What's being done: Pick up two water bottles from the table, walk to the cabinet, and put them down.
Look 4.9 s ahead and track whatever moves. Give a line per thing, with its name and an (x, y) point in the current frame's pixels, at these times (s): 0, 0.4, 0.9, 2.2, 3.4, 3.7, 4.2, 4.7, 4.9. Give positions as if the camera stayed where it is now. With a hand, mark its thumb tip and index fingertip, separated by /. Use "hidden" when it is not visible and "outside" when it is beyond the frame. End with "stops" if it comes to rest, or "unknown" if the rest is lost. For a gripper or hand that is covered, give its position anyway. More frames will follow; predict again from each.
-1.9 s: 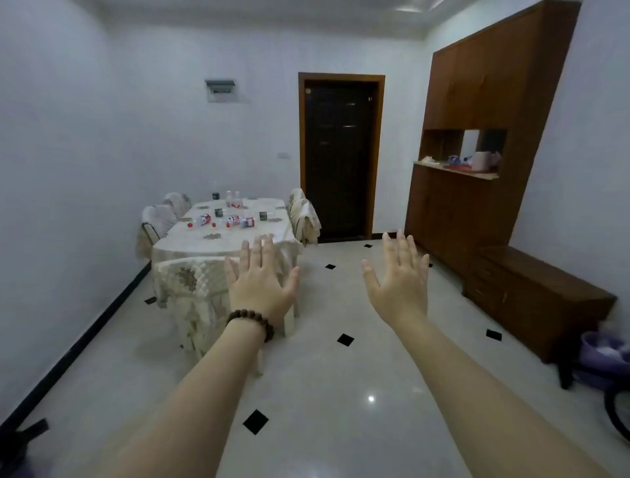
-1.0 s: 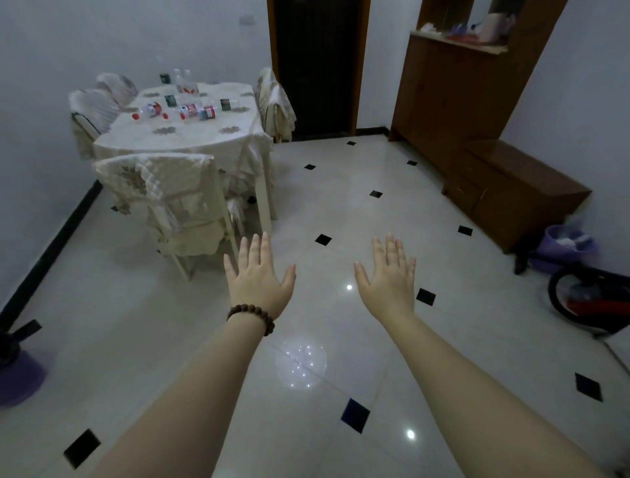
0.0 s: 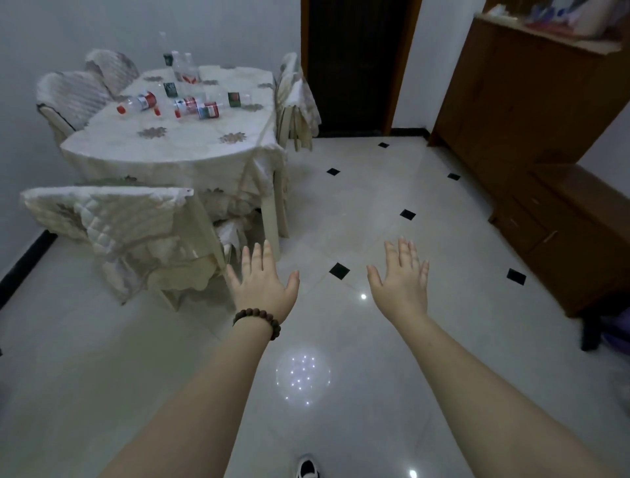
red-capped water bottle with red and white label: (203, 111) (203, 111) (203, 111) (203, 111) (189, 86) (188, 93) (245, 121) (419, 155) (483, 165)
white-capped water bottle with green label: (234, 100) (234, 100) (234, 100) (234, 100) (208, 77) (199, 81) (223, 106) (373, 142) (435, 155)
left hand: (292, 268)/(263, 239) (296, 190)/(271, 171) (289, 125)/(267, 116) (214, 92)/(193, 93) (203, 88)/(186, 88) (202, 95)/(186, 96) (249, 119)/(247, 122) (402, 151)/(427, 153) (460, 161)/(494, 161)
right hand: (373, 263)/(390, 239) (355, 185)/(368, 169) (327, 120)/(332, 109) (233, 88)/(230, 80) (217, 83)/(210, 78) (210, 87)/(196, 81) (237, 109)/(214, 105) (380, 140)/(368, 139) (438, 149)/(431, 152)

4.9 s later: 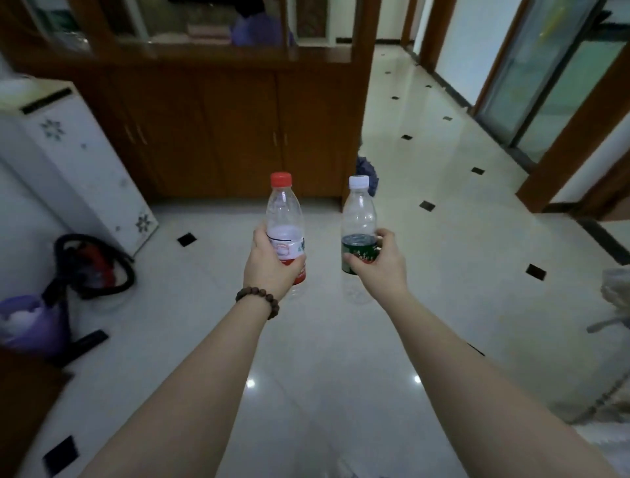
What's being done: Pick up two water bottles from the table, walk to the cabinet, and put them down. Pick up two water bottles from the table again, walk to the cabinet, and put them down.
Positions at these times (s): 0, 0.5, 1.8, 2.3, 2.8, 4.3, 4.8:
red-capped water bottle with red and white label: (285, 232) (203, 188) (115, 43) (100, 17) stops
white-capped water bottle with green label: (359, 238) (270, 178) (154, 40) (131, 13) (116, 13) (106, 10) (106, 10)
left hand: (304, 256)/(273, 226) (222, 202)/(195, 185) (129, 51)/(105, 38) (116, 26)/(89, 13) (113, 27)/(90, 15) (104, 29)/(84, 25) (79, 63)/(56, 65)
right hand: (347, 253)/(370, 230) (260, 190)/(278, 170) (151, 48)/(160, 37) (129, 21)/(133, 11) (117, 23)/(117, 11) (116, 26)/(114, 22) (86, 54)/(77, 52)

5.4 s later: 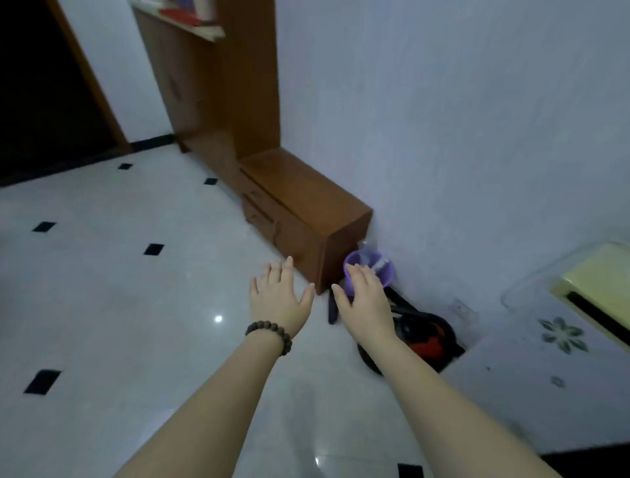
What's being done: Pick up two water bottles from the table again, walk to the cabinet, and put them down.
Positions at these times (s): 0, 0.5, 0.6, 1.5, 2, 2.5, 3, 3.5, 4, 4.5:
left hand: (310, 281)/(288, 255) outside outside outside outside outside outside outside outside outside
right hand: (335, 284)/(348, 266) (29, 287)/(45, 261) outside/(2, 266) outside outside outside outside outside outside outside

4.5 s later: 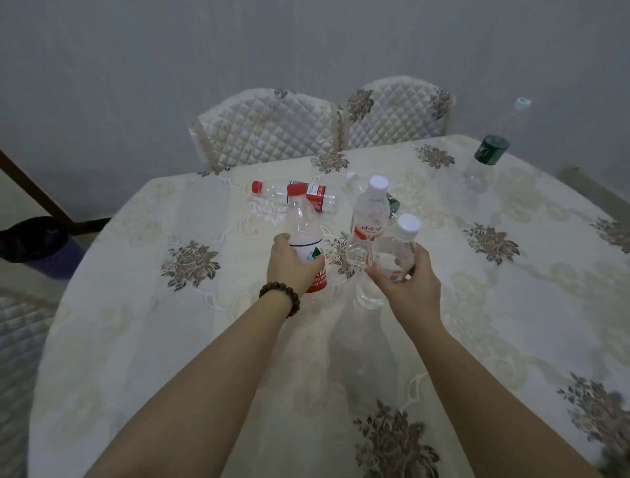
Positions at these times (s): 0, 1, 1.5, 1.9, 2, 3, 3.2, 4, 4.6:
red-capped water bottle with red and white label: (306, 241) (11, 404) hidden hidden hidden hidden hidden hidden hidden
clear white-capped bottle with pale label: (390, 261) (177, 361) outside hidden hidden hidden hidden hidden hidden
left hand: (321, 254)/(288, 236) (47, 439)/outside unknown
right hand: (366, 268)/(397, 241) (107, 426)/(155, 353) outside unknown

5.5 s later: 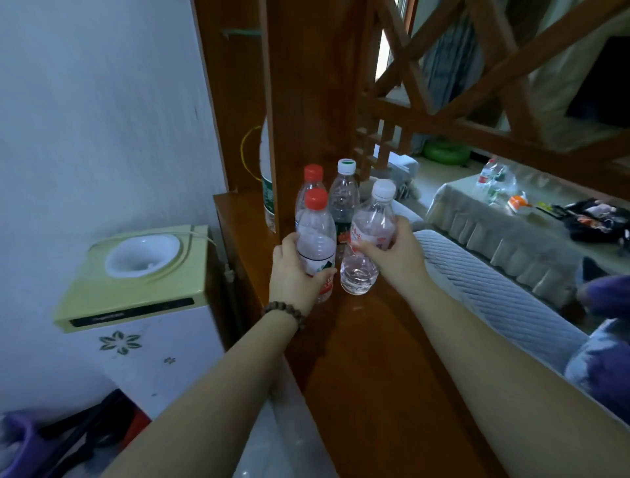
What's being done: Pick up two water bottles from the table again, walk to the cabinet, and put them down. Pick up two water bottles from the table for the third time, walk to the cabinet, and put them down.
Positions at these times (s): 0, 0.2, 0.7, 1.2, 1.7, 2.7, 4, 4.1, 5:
left hand: (333, 266)/(299, 231) (338, 259)/(302, 230) (344, 260)/(304, 228) (292, 284)/(258, 261) (63, 432)/(9, 427) unknown
right hand: (352, 241)/(378, 218) (347, 238)/(366, 214) (346, 238)/(364, 212) (331, 297)/(355, 270) (106, 401)/(133, 350) unknown

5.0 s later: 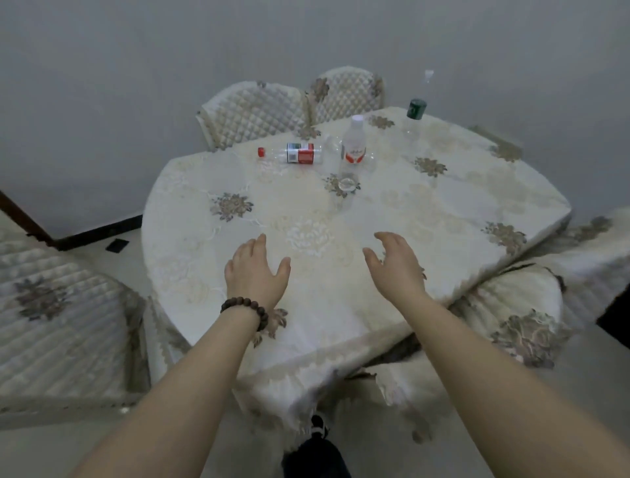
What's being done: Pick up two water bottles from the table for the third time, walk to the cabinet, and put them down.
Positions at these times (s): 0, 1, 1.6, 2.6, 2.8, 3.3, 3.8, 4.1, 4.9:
red-capped water bottle with red and white label: (293, 154) (293, 154) (296, 150) (315, 119) (318, 120) (306, 161) (419, 252) outside hidden
clear white-capped bottle with pale label: (352, 154) (352, 151) (358, 155) (373, 141) (379, 154) (369, 199) (524, 348) outside hidden
left hand: (285, 254)/(260, 232) (300, 156)/(279, 158) (293, 133)/(281, 157) (329, 122)/(305, 102) (331, 126)/(308, 103) (317, 170)/(301, 136) (430, 271)/(428, 208) outside unknown
right hand: (367, 247)/(376, 234) (331, 145)/(364, 139) (341, 148)/(361, 141) (357, 128)/(380, 123) (361, 141)/(385, 136) (341, 182)/(375, 181) (476, 318)/(557, 342) outside unknown

